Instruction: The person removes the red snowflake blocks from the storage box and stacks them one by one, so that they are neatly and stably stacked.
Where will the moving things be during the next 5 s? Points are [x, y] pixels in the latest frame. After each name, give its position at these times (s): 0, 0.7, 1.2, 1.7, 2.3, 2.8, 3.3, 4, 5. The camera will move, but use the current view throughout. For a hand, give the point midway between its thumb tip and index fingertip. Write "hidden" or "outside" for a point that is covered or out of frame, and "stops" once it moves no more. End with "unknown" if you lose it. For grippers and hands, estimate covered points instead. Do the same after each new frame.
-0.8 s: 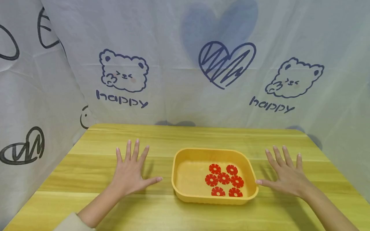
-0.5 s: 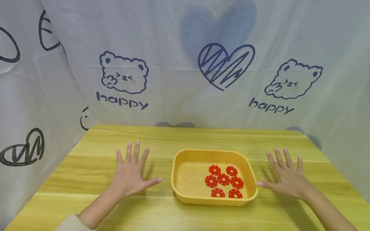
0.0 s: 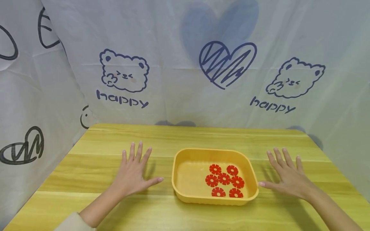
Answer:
left hand: [157, 160] [167, 157] [177, 153] [189, 159] [199, 165] [210, 167] [209, 171] [205, 174] [203, 176]
right hand: [258, 162] [249, 166] [244, 173] [244, 174] unknown

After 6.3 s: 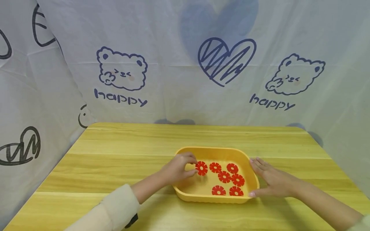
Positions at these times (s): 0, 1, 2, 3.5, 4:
red snowflake block: [201, 168] [186, 162] [165, 159] [151, 175] [152, 175]
left hand: [196, 166] [181, 161] [160, 160] [148, 175] [148, 175]

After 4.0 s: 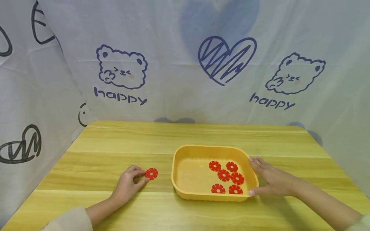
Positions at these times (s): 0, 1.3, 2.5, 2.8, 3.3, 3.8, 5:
left hand: [148, 173] [163, 159] [202, 159] [209, 164] [216, 179] [211, 183] [211, 184]

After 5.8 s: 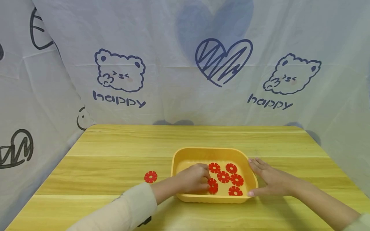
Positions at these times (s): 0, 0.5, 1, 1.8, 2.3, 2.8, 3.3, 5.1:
red snowflake block: [212, 186] [209, 178] [205, 173] [195, 169] [187, 168] [176, 166] [163, 168] [150, 177]
left hand: [206, 181] [203, 174] [198, 171] [189, 167] [181, 167] [170, 166] [158, 168] [146, 175]

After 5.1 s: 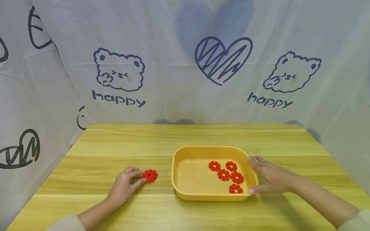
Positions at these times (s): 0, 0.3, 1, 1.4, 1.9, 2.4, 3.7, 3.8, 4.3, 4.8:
left hand: [146, 174] [147, 174] [148, 173] [148, 173] [148, 172] [148, 172] [148, 166] [149, 164] [159, 158] [176, 156]

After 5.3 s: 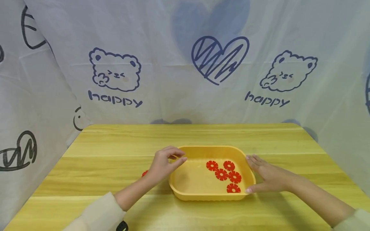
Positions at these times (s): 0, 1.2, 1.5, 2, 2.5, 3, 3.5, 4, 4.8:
red snowflake block: [212, 166] [212, 166] [212, 166] [212, 166] [212, 166] [212, 167] [211, 167] [206, 169] [203, 169]
left hand: [185, 155] [209, 154] [211, 154] [207, 159] [204, 163] [204, 164] [203, 166] [200, 166] [198, 165]

